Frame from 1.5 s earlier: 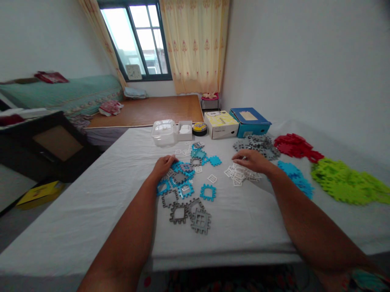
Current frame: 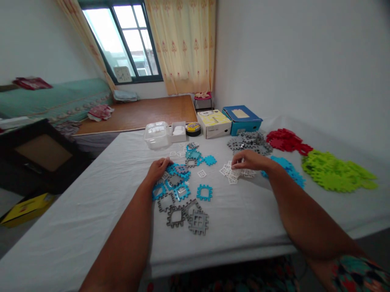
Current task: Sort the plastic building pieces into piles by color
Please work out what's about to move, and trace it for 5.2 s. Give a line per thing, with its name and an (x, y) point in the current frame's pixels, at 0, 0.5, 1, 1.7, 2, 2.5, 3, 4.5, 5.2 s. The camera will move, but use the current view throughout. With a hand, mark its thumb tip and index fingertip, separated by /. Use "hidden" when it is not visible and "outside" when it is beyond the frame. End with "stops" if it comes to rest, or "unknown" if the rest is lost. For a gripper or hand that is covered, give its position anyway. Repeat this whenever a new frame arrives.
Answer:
blue square frame piece: (204, 192) (204, 192) (204, 192) (204, 192) (210, 189) (279, 166) hidden hidden hidden
second blue square frame piece: (182, 191) (182, 191) (182, 191) (182, 191) (182, 191) (182, 191) (182, 191) (258, 162) hidden
small white square insert: (202, 173) (215, 166) (228, 160) hidden hidden hidden hidden hidden hidden
dark gray square frame piece: (176, 216) (176, 216) (176, 216) (176, 216) (176, 216) (176, 216) (178, 217) (191, 190) (191, 190)
left hand: (170, 159)/(172, 165) (170, 159)/(172, 165) (170, 159)/(173, 165) (170, 159)/(173, 165) (170, 159)/(172, 165) (170, 159)/(173, 165) (169, 159)/(174, 165) (158, 154)/(164, 158) (165, 156)/(169, 161)
right hand: (232, 166)/(233, 166) (205, 181)/(199, 177) (227, 160)/(225, 161) (208, 203)/(196, 184) (209, 189)/(207, 184) (275, 165)/(277, 164) (194, 252)/(178, 234) (263, 159)/(261, 156) (222, 165)/(218, 161)

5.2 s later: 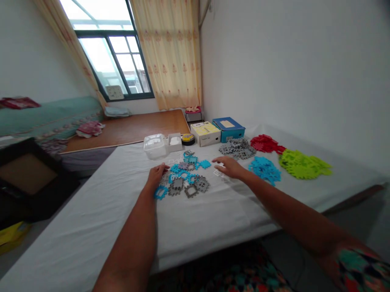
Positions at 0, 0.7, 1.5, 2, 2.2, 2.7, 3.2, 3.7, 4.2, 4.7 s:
solid blue square piece: (205, 164) (202, 167) (260, 164) hidden hidden hidden hidden hidden hidden hidden
right hand: (215, 167)/(212, 163) (202, 172)/(198, 165) (262, 169)/(261, 169) (229, 172)/(226, 173) (198, 167)/(194, 164) (197, 158)/(197, 158) (266, 153)/(266, 154) (236, 157)/(233, 156) (189, 164)/(187, 160) (192, 169)/(188, 159)

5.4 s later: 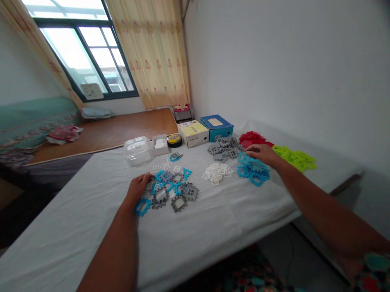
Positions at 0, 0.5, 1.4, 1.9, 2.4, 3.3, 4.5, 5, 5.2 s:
gray triangle piece: (176, 156) (176, 156) (177, 155) (177, 165) (219, 141) hidden hidden hidden hidden
right hand: (246, 154)/(245, 154) (238, 155)/(236, 155) (177, 154)/(176, 156) (178, 164)/(178, 163) (221, 137)/(223, 136) (188, 168)/(186, 166) (178, 178)/(175, 173) (197, 162)/(194, 161) (213, 165)/(213, 166)

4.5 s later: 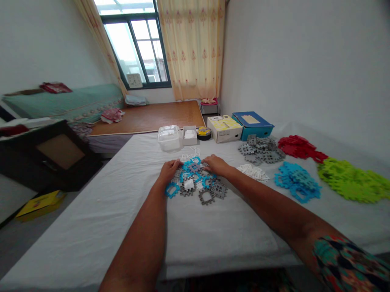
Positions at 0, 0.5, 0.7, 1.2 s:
right hand: (204, 169)/(202, 164) (228, 157)/(225, 156) (246, 164)/(244, 165) (206, 172)/(206, 165)

